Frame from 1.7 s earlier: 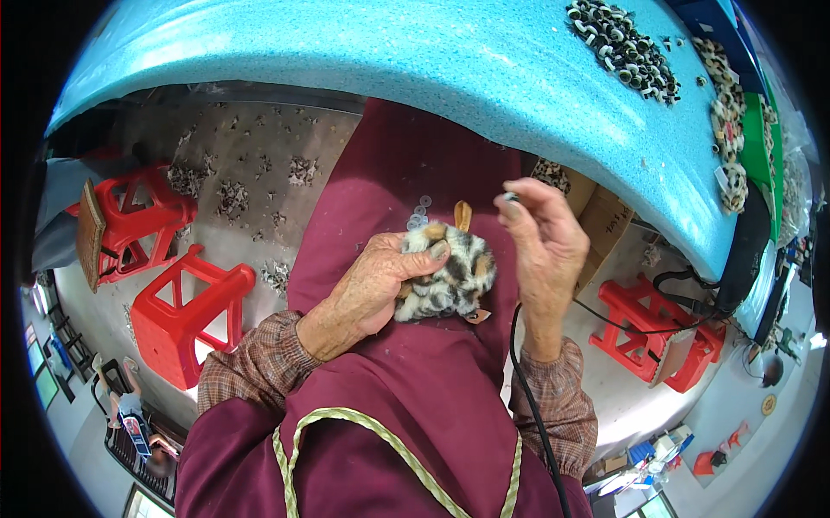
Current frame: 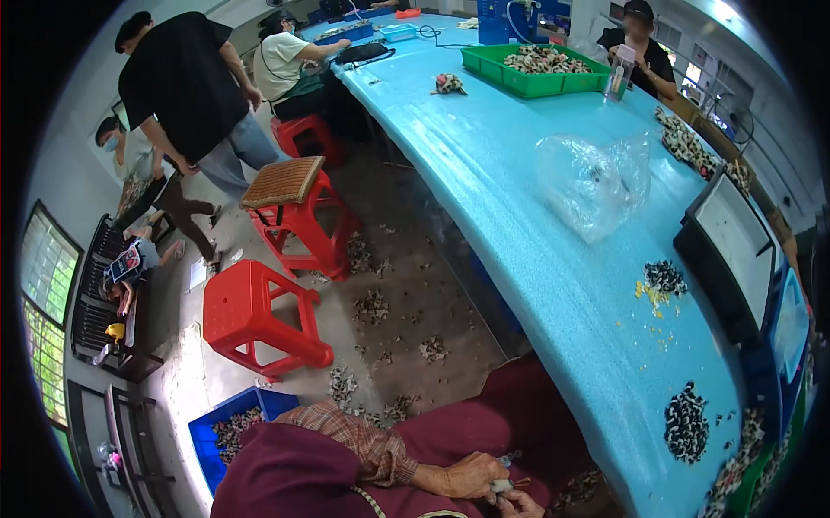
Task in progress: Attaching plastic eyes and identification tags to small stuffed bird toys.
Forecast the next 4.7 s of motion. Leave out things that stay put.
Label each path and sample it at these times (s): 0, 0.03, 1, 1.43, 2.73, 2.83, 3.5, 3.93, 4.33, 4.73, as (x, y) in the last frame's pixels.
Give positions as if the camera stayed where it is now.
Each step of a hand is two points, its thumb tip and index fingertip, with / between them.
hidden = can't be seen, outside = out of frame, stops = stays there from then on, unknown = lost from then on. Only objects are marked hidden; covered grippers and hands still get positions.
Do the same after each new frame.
leopard-print plush toy: (499, 491) (499, 490) (466, 500) (460, 504) (467, 499) (463, 505) outside (424, 511) (433, 514) (435, 509)
left hand: (488, 499)/(492, 481) (488, 499)/(492, 481) (433, 511)/(454, 507) (418, 517)/(436, 509) (426, 509)/(449, 504) (432, 509)/(452, 502) (428, 503)/(452, 507) (420, 506)/(442, 501) (434, 496)/(449, 498) (429, 492)/(449, 497)
right hand: (499, 496)/(501, 493) (498, 496)/(500, 493) outside outside outside outside (457, 515)/(464, 513) outside/(445, 514) (635, 499)/(640, 494) (701, 471)/(704, 467)

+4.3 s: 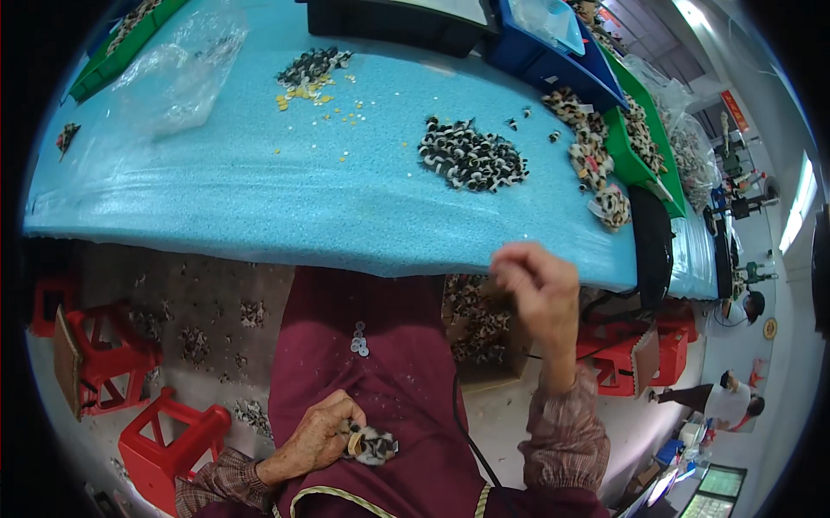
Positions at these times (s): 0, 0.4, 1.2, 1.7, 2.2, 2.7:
small translucent plastic washer: (359, 326) (359, 326) (361, 331) (344, 377) (355, 423) (354, 417)
left hand: (353, 431)/(358, 423) (346, 433)/(359, 420) (349, 437)/(365, 424) (348, 454)/(352, 443) (343, 451)/(348, 434) (335, 444)/(342, 425)
right hand: (498, 268)/(496, 260) (551, 182)/(552, 175) (366, 322)/(359, 315) (347, 375)/(344, 370) (362, 424)/(352, 419) (362, 414)/(352, 413)

